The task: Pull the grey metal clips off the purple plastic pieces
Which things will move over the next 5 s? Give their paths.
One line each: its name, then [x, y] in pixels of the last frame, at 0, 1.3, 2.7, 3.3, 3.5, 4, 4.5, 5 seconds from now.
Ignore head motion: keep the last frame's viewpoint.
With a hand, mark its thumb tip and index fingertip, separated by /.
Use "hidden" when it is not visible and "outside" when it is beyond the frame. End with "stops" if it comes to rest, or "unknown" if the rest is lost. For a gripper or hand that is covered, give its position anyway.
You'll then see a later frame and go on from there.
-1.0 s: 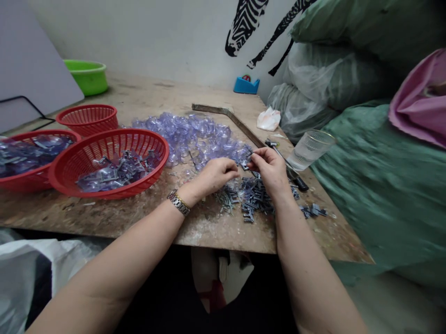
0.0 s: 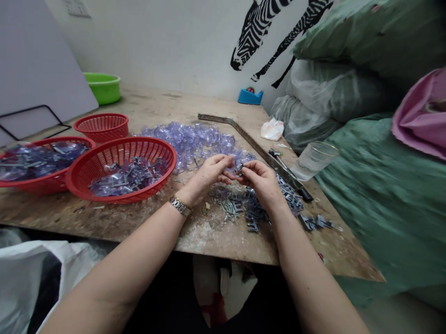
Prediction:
left hand: [237, 158]/[232, 165] [235, 163]/[229, 166] [231, 162]/[230, 167] [229, 162]/[230, 168] [230, 162]/[230, 169] [241, 162]/[234, 171] [240, 168]/[234, 173] [234, 161]/[230, 168]

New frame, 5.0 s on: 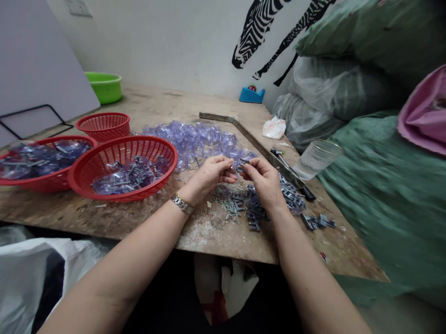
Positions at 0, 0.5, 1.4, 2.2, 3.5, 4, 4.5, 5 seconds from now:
left hand: [236, 160]/[231, 167] [237, 163]/[233, 169] [238, 160]/[233, 166] [234, 166]/[232, 171] [236, 166]/[233, 174] stops
right hand: [242, 164]/[247, 168] [242, 165]/[246, 169] [242, 167]/[244, 171] [239, 171]/[241, 173] [238, 171]/[235, 167] [237, 170]/[237, 167] [239, 169]/[238, 168] [237, 172]/[235, 170]

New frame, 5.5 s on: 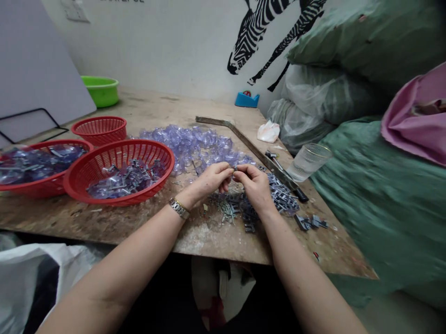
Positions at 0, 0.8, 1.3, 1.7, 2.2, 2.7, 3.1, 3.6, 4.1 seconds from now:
purple plastic piece with grey clip: [233, 172] [236, 169] [234, 159] [129, 128] hidden hidden hidden hidden hidden
left hand: [234, 171]/[230, 179] [234, 171]/[232, 178] [229, 151]/[228, 161] [134, 113]/[158, 118] [196, 131]/[199, 135] [228, 171]/[228, 168] [225, 184]/[232, 186] [230, 187]/[236, 187] [224, 176]/[226, 180]
right hand: [234, 172]/[234, 170] [237, 171]/[234, 169] [243, 166]/[244, 155] [242, 172]/[238, 171] [228, 184]/[226, 182] [239, 167]/[232, 174] [234, 184]/[229, 181] [238, 185]/[236, 187] [233, 201]/[234, 198]

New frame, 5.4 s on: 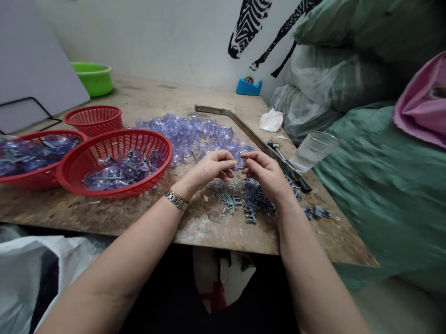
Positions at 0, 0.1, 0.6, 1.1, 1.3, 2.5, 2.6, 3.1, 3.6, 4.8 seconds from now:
left hand: [237, 164]/[233, 166] [237, 162]/[231, 163] [237, 159]/[230, 160] [238, 160]/[231, 160] [239, 160]/[232, 161] [238, 158]/[231, 160] [239, 159]/[232, 161] [233, 157]/[228, 160] [233, 154]/[226, 158] [231, 160]/[229, 166]
right hand: [243, 161]/[241, 159] [242, 162]/[241, 159] [236, 166]/[234, 163] [234, 161]/[238, 161] [233, 163]/[237, 154] [239, 161]/[241, 162] stops

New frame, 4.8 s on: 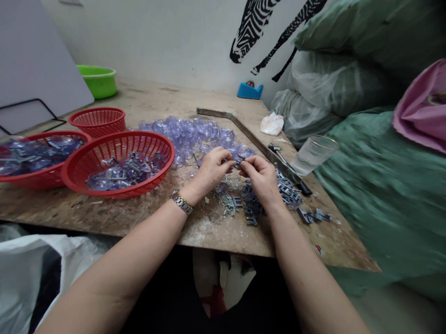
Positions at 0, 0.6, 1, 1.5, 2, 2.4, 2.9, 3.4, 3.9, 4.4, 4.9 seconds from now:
left hand: [232, 162]/[230, 168] [232, 165]/[234, 174] [236, 162]/[233, 171] [239, 160]/[236, 167] [235, 160]/[232, 169] [236, 162]/[233, 171] [238, 164]/[232, 173] stops

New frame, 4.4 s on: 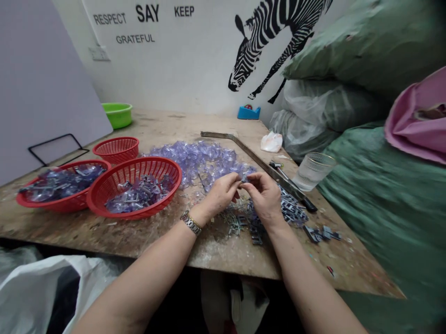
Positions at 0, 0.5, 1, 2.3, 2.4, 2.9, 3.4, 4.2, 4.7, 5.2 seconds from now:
purple plastic piece with grey clip: [242, 181] [243, 181] [226, 165] hidden hidden hidden hidden hidden hidden hidden
left hand: [241, 182]/[239, 188] [241, 183]/[239, 189] [228, 162]/[227, 169] [232, 189]/[234, 193] [230, 188]/[233, 191] [228, 184]/[231, 187] [229, 186]/[232, 187] [236, 186]/[234, 190] [232, 183]/[231, 186] [218, 181]/[217, 183]
right hand: [242, 183]/[247, 179] [243, 182]/[247, 181] [251, 178]/[253, 170] [246, 185]/[243, 186] [245, 184]/[243, 185] [243, 184]/[243, 185] [244, 188]/[242, 187] [239, 182]/[242, 184] [236, 183]/[232, 183] [242, 182]/[240, 184]

